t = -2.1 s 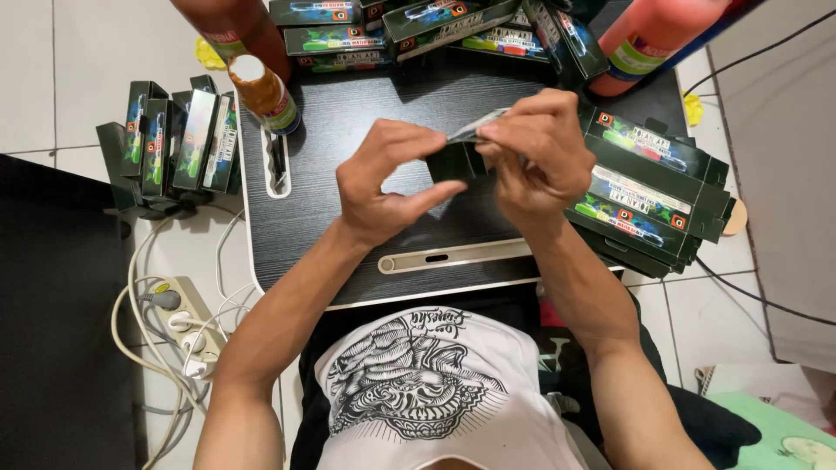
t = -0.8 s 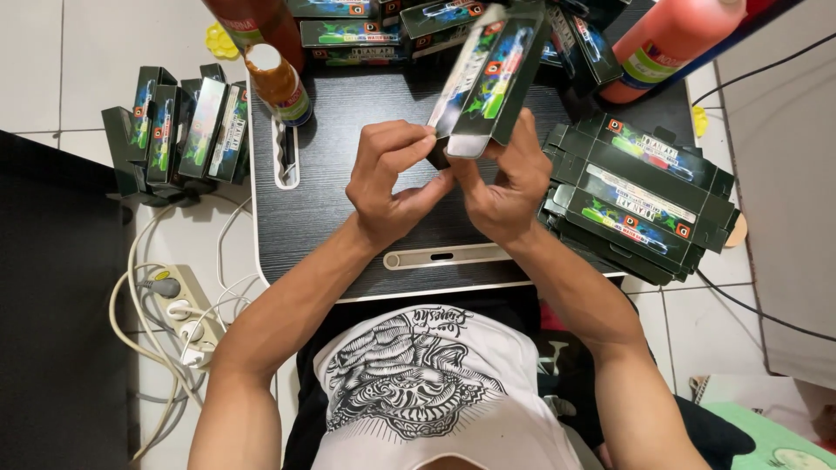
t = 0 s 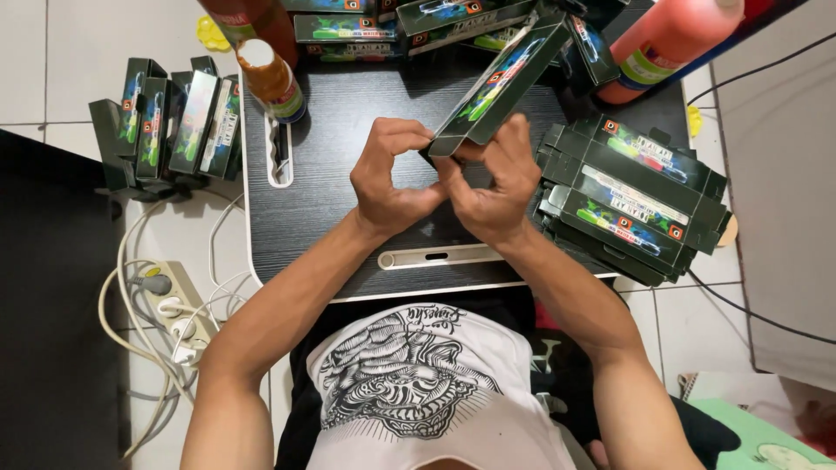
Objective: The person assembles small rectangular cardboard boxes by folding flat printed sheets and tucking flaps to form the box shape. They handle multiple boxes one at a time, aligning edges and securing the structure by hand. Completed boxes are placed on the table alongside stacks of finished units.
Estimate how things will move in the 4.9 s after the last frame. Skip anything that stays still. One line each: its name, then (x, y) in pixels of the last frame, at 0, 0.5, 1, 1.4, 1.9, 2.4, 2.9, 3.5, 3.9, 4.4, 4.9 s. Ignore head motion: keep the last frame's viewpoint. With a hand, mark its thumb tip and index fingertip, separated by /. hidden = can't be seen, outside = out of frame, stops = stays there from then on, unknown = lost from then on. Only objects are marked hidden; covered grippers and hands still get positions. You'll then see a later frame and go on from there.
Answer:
dark green printed cardboard box: (496, 86) (479, 96) (462, 101) (463, 102) (447, 107) (440, 117) (434, 128) (431, 131) (430, 139) stops
left hand: (450, 147)/(430, 143) (432, 160)/(413, 151) (408, 158)/(391, 114) (413, 154)/(410, 147) (392, 156)/(386, 119) (386, 162)/(373, 109) (379, 177)/(374, 129) (378, 175)/(370, 126) (375, 179)/(369, 128) (361, 157)/(369, 139) (358, 153)/(358, 141)
right hand: (435, 148)/(447, 158) (428, 156)/(434, 167) (403, 149)/(402, 144) (411, 146)/(411, 144) (544, 69)/(543, 53) (498, 106)/(518, 74) (502, 122)/(514, 102) (493, 142)/(502, 120) (488, 141)/(498, 136) (495, 145)/(495, 140) (496, 143)/(517, 109)

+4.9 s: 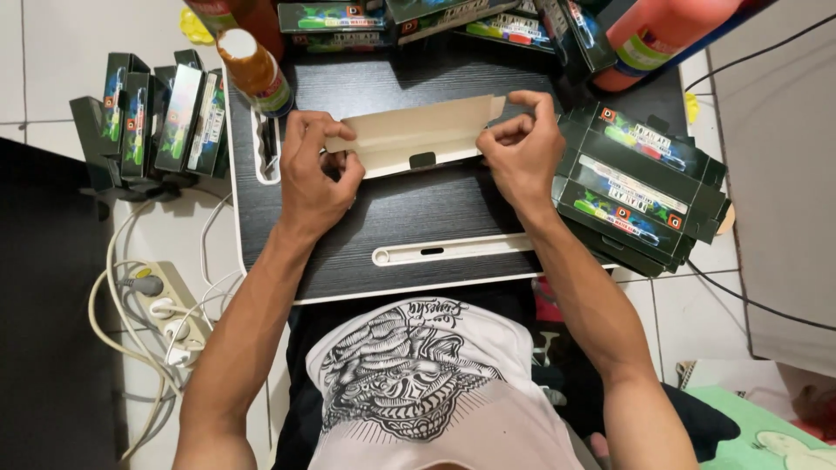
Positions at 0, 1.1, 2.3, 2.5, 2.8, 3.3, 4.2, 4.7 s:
left hand: (347, 150)/(346, 138) (348, 136)/(324, 101) (364, 151)/(359, 133) (366, 147)/(358, 131) (371, 150)/(363, 136) (373, 164)/(363, 146) (371, 164)/(363, 143) (373, 173)/(367, 148)
right hand: (489, 136)/(511, 101) (474, 125)/(485, 105) (482, 132)/(481, 112) (481, 138)/(481, 115) (461, 147)/(486, 123) (447, 157)/(484, 126) (479, 144)/(482, 124) (479, 144)/(482, 122)

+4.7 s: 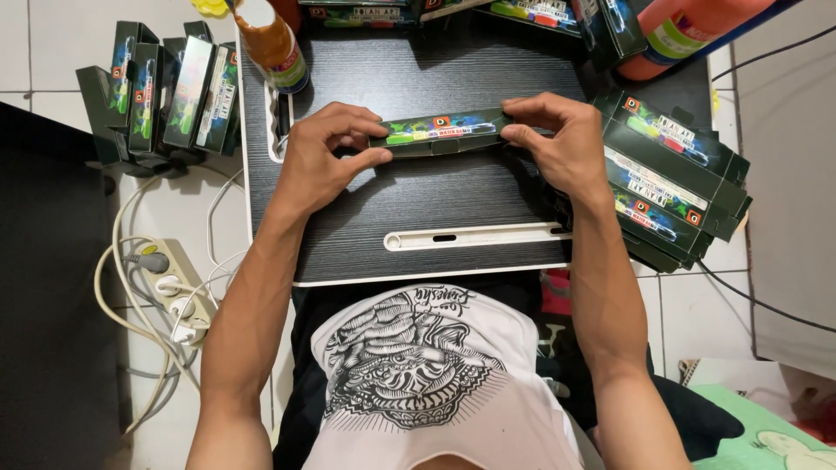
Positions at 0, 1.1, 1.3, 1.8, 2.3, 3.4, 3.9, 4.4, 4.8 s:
dark green printed cardboard box: (440, 132) (441, 131) (438, 131) (438, 131) (436, 131) (142, 83) (153, 83) stops
left hand: (391, 155)/(386, 129) (435, 150)/(420, 153) (437, 154)/(417, 156) (427, 155)/(419, 156) (415, 149)/(402, 134) (155, 103)/(129, 106) (430, 138)/(407, 128) (483, 145)/(475, 141) (477, 154)/(469, 152)
right hand: (501, 129)/(504, 107) (493, 130)/(502, 106) (492, 131)/(501, 108) (490, 133)/(500, 107) (492, 132)/(500, 108) (468, 130)/(472, 123) (470, 135)/(477, 129) (520, 158)/(529, 132) (584, 207)/(621, 162)

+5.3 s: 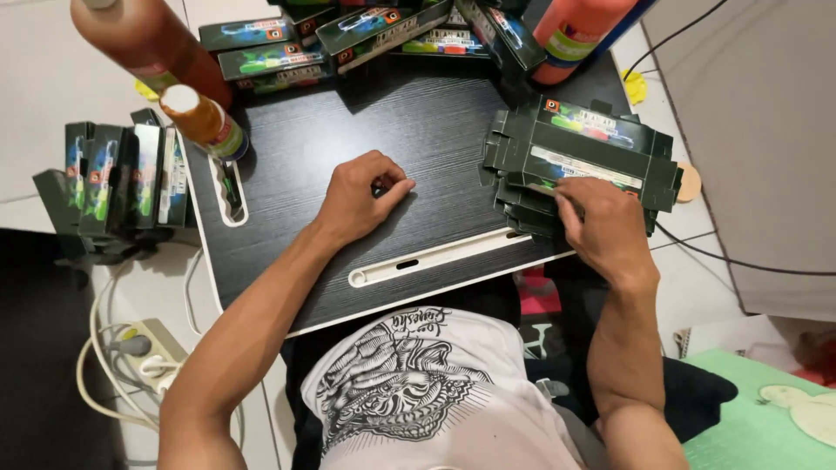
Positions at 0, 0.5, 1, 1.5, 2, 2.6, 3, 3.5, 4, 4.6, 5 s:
flat printed cardboard box sheet: (587, 162) (587, 142) (410, 131) (364, 156) (352, 153) (351, 154) (352, 157) (359, 155) stops
left hand: (411, 184)/(403, 183) (408, 179)/(402, 182) (350, 158)/(328, 116) (395, 194)/(382, 161) (398, 198)/(393, 199) (399, 195)/(393, 180) (404, 196)/(368, 175) (392, 221)/(359, 171) (373, 248)/(355, 169) (401, 204)/(351, 167) (385, 227)/(347, 165)
right hand: (554, 198)/(555, 193) (623, 167)/(616, 167) (466, 158)/(516, 91) (423, 192)/(427, 169) (419, 180)/(422, 175) (401, 177)/(413, 165) (401, 183)/(425, 155) (415, 171)/(450, 139) (425, 158)/(447, 137) (408, 174)/(437, 115) (424, 168)/(439, 118)

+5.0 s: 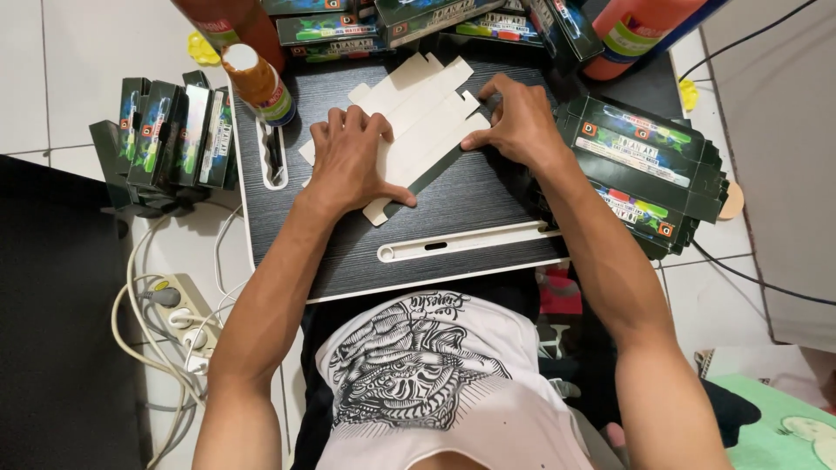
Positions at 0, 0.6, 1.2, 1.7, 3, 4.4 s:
flat printed cardboard box sheet: (398, 133) (404, 134) (404, 141) (410, 154) (411, 151) (416, 150)
left hand: (416, 206)/(387, 140) (402, 222)/(386, 139) (427, 199)/(423, 175) (414, 194)/(415, 161) (399, 218)/(384, 154) (417, 203)/(382, 143)
right hand: (461, 151)/(483, 103) (475, 139)/(488, 114) (466, 142)/(468, 127) (444, 140)/(448, 117) (456, 150)/(480, 96) (459, 141)/(486, 91)

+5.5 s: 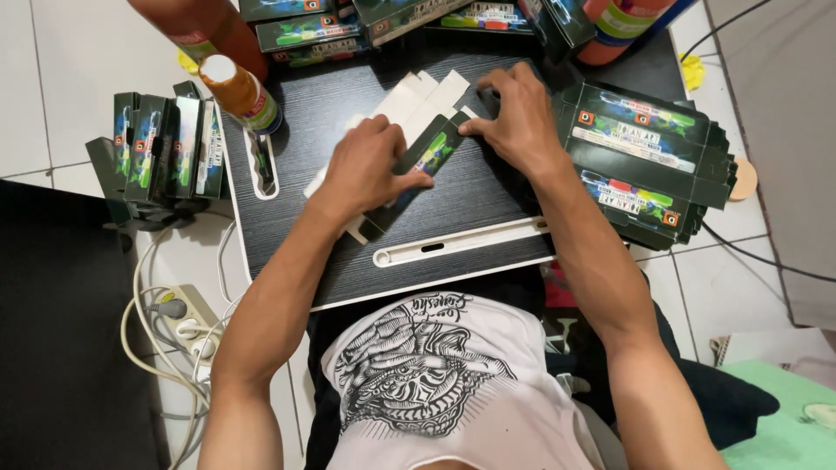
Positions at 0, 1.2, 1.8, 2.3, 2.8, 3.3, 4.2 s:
flat printed cardboard box sheet: (405, 154) (410, 171) (411, 168) (411, 168) (412, 168) (412, 163) (411, 162)
left hand: (433, 183)/(398, 160) (418, 172)/(413, 135) (401, 216)/(416, 136) (405, 216)/(414, 135) (405, 216)/(414, 135) (412, 209)/(408, 126) (411, 210)/(411, 129)
right hand: (461, 130)/(480, 86) (423, 139)/(450, 106) (434, 113)/(467, 102) (425, 143)/(458, 139) (418, 203)/(447, 198) (409, 239)/(442, 206) (426, 129)/(467, 117)

